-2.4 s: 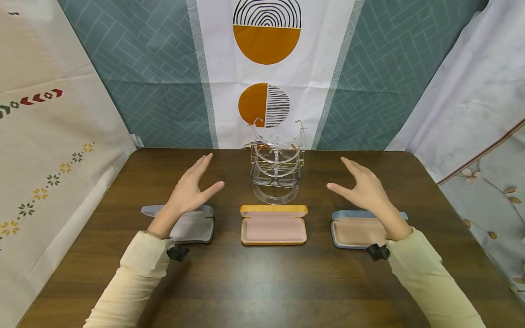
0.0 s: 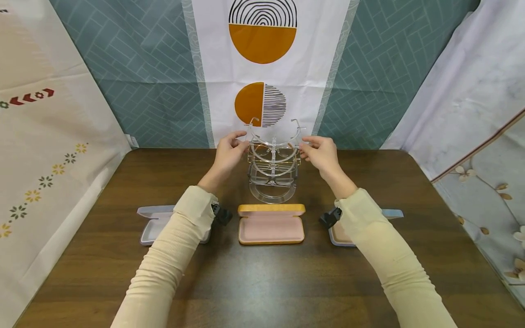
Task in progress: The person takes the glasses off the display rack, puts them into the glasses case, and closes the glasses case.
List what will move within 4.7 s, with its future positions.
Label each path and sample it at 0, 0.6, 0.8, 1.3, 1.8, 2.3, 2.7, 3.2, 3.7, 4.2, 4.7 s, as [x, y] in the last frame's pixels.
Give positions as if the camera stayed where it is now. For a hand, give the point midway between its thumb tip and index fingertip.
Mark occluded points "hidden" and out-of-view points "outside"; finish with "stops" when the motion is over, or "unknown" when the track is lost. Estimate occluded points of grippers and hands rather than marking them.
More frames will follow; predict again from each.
gold wire-frame glasses: [274, 149] [275, 147] [274, 146] [275, 149] [276, 158] [277, 167] [278, 175] [277, 185] [278, 194] [278, 201] [276, 207]
left hand: [245, 137] [246, 136] [244, 137] [243, 139] [242, 147] [243, 155] [244, 161] [243, 173] [243, 182] [243, 190] [242, 198]
right hand: [299, 141] [300, 140] [300, 141] [302, 143] [304, 150] [307, 158] [308, 164] [309, 173] [310, 181] [309, 189] [307, 195]

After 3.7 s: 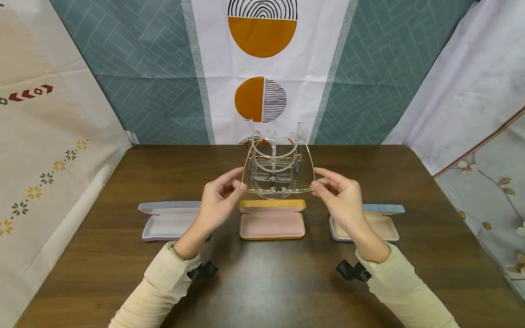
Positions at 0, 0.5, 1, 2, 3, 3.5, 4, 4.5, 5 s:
gold wire-frame glasses: [278, 190] [278, 197] [276, 203] stops
left hand: [243, 178] [243, 187] [242, 194] [245, 203] [245, 207] [245, 205] [245, 203] stops
right hand: [310, 176] [310, 185] [308, 191] [306, 194] [304, 194] [303, 196] [303, 196] [300, 197] [298, 200]

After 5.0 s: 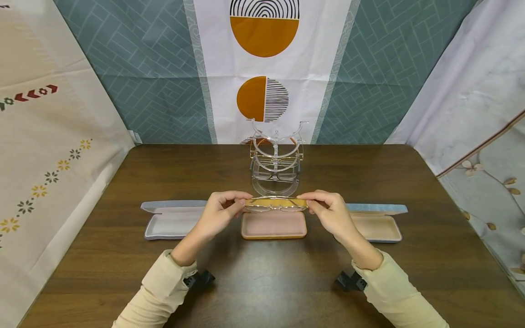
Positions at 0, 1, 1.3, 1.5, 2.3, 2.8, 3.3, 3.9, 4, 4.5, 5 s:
gold wire-frame glasses: [276, 206] [275, 206] [274, 207] [274, 208] [269, 211] [264, 215] [252, 219] [240, 221] [237, 221] [226, 221] [218, 223]
left hand: [245, 200] [246, 206] [244, 204] [243, 203] [238, 209] [230, 216] [219, 221] [207, 223] [205, 223] [194, 223] [187, 223]
right hand: [300, 199] [300, 199] [300, 199] [300, 203] [298, 210] [290, 213] [278, 216] [265, 219] [263, 219] [251, 220] [243, 222]

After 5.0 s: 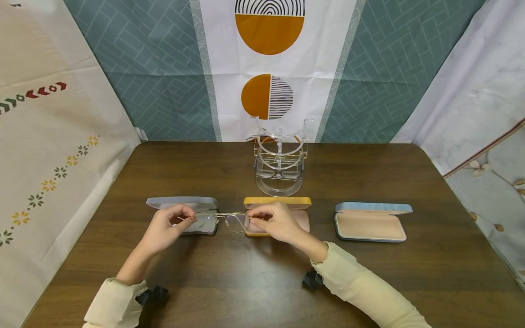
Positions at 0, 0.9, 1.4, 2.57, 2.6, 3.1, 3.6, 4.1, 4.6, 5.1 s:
gold wire-frame glasses: [221, 220] [206, 220] [198, 219] [185, 220] stops
left hand: [191, 220] [177, 219] [170, 218] [157, 219] [157, 219] [159, 217] [158, 216] [158, 217] [152, 218] [139, 207]
right hand: [246, 219] [231, 218] [223, 217] [207, 216] [207, 216] [207, 214] [208, 215] [208, 216] [209, 216] [210, 202]

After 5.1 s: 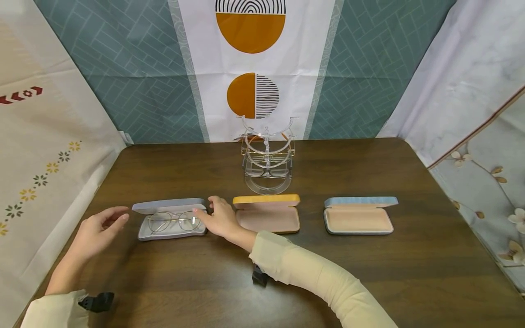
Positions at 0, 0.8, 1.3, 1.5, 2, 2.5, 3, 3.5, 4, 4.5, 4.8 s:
left hand: [124, 212] [136, 207] [135, 210] [136, 210] [135, 214] [138, 216] [137, 218] [137, 221] [138, 226] [140, 230] [139, 231]
right hand: [198, 204] [193, 204] [194, 205] [194, 205] [194, 208] [194, 209] [194, 210] [194, 212] [195, 216] [195, 221] [195, 221]

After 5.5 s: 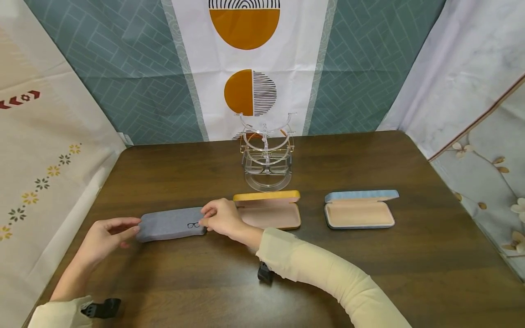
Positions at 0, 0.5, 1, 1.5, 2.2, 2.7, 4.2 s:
left hand: [136, 226] [150, 221] [166, 215] [184, 206] [207, 182] [217, 166] [238, 145]
right hand: [196, 219] [199, 217] [213, 209] [230, 202] [256, 177] [271, 164] [295, 143]

